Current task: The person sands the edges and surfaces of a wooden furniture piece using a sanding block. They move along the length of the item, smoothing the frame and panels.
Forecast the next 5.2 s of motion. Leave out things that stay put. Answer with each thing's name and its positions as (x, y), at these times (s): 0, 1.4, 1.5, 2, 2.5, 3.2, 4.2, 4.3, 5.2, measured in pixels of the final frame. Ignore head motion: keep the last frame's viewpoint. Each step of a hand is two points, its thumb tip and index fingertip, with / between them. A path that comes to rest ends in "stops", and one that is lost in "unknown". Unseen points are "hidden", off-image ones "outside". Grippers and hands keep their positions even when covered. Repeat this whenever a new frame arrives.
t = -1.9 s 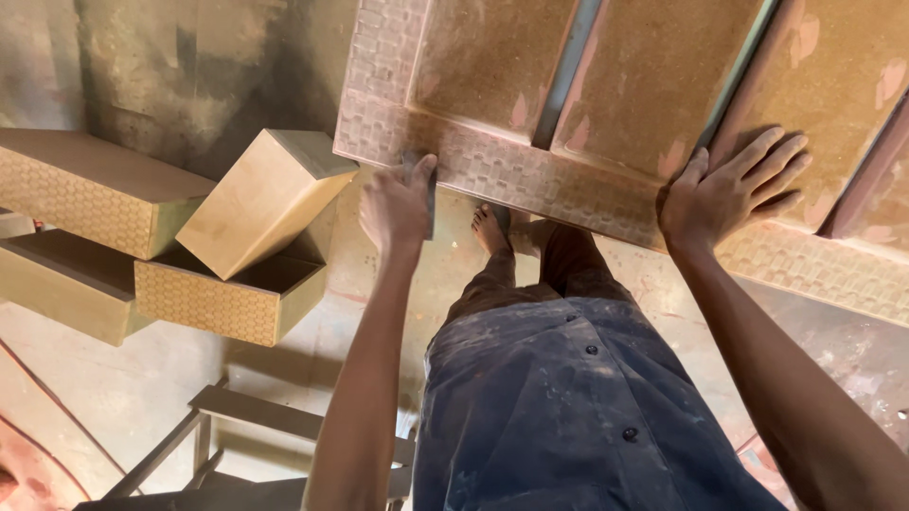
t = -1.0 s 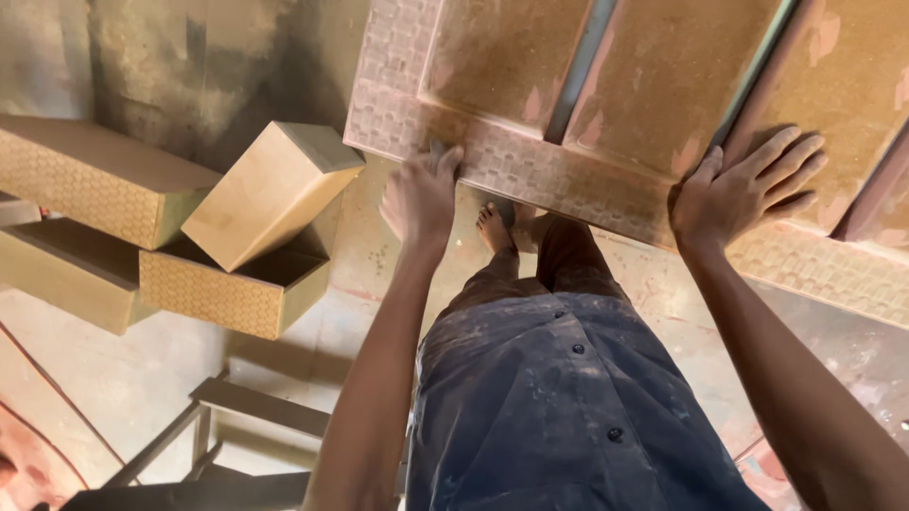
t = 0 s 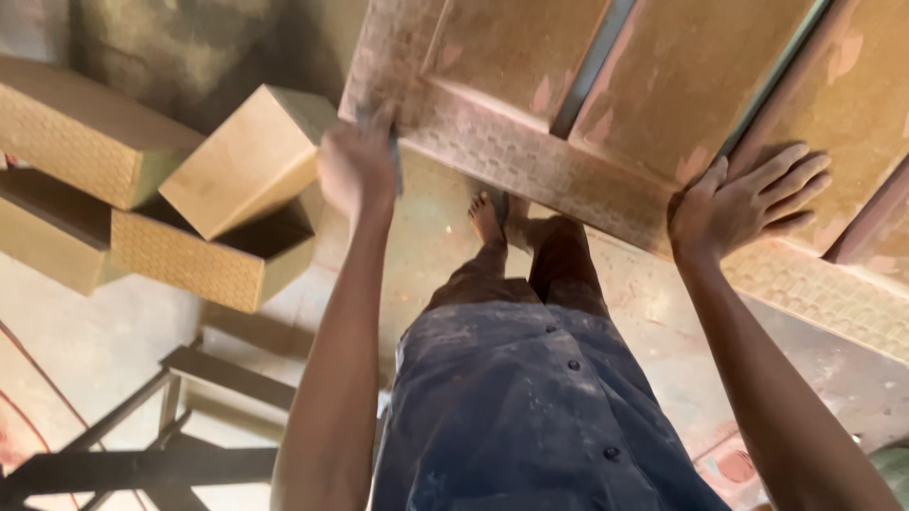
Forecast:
dark gray sanding block: (386, 145) (542, 245) (521, 238) (751, 318) outside outside outside outside outside
left hand: (397, 98)/(383, 138) (551, 219)/(529, 234) (517, 216)/(507, 223) (671, 268)/(666, 250) (749, 333)/(788, 277) (791, 351)/(867, 330) (783, 349)/(857, 324) (783, 350)/(856, 322) (781, 347)/(857, 316)
right hand: (721, 174)/(806, 155) (724, 161)/(811, 139) (717, 172)/(807, 140) (674, 283)/(683, 235) outside (886, 385)/outside (892, 386)/outside (889, 388)/outside (894, 375)/outside

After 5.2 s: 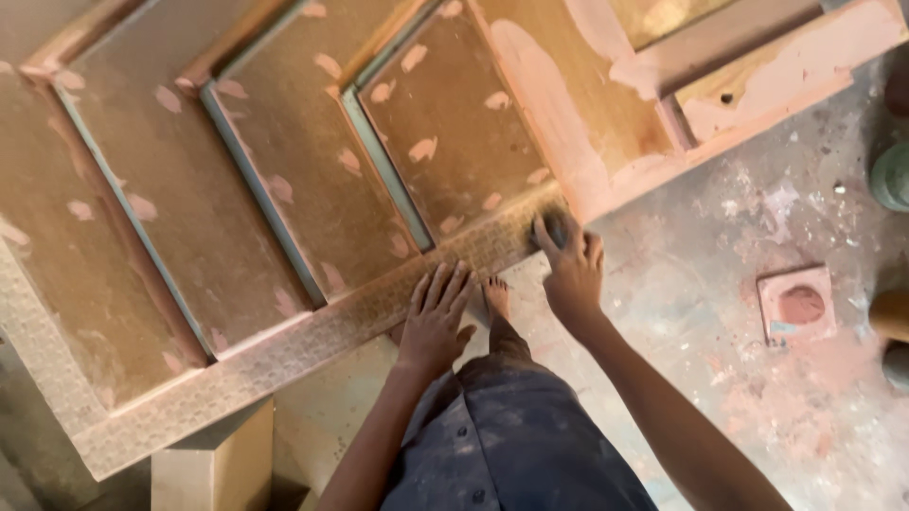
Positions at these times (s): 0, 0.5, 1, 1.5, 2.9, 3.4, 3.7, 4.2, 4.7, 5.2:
dark gray sanding block: (558, 231) (566, 216) (579, 221) (582, 231) (595, 274) (532, 267) (482, 281) (395, 306) (325, 346) (330, 346)
left hand: (475, 328)/(472, 274) (474, 329)/(472, 276) (475, 332)/(473, 278) (478, 330)/(475, 278) (466, 316)/(478, 273) (467, 303)/(481, 265) (453, 293)/(476, 263) (306, 331)/(321, 308) (179, 379)/(180, 339) (160, 382)/(167, 342)
right hand: (557, 267)/(533, 218) (570, 256)/(539, 212) (575, 258)/(558, 211) (576, 264)/(567, 209) (594, 272)/(597, 263) (535, 276)/(559, 254) (534, 224)/(582, 231) (359, 331)/(396, 300) (287, 396)/(319, 349) (317, 387)/(311, 353)

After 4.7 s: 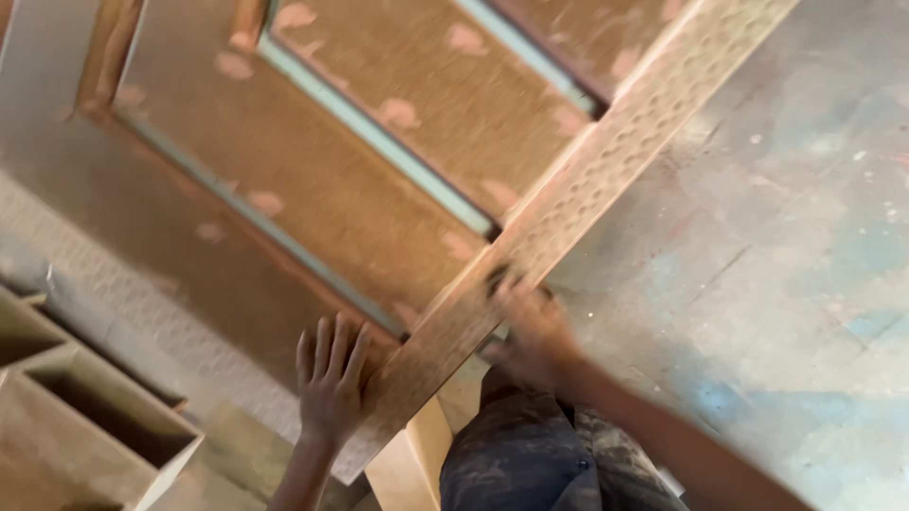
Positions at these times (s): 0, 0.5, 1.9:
dark gray sanding block: (504, 284) (506, 283) (416, 462)
left hand: (382, 369)/(362, 330) (370, 378)/(356, 336) (360, 382)/(345, 344)
right hand: (490, 349)/(500, 289) (506, 332)/(493, 296) (433, 470)/(429, 455)

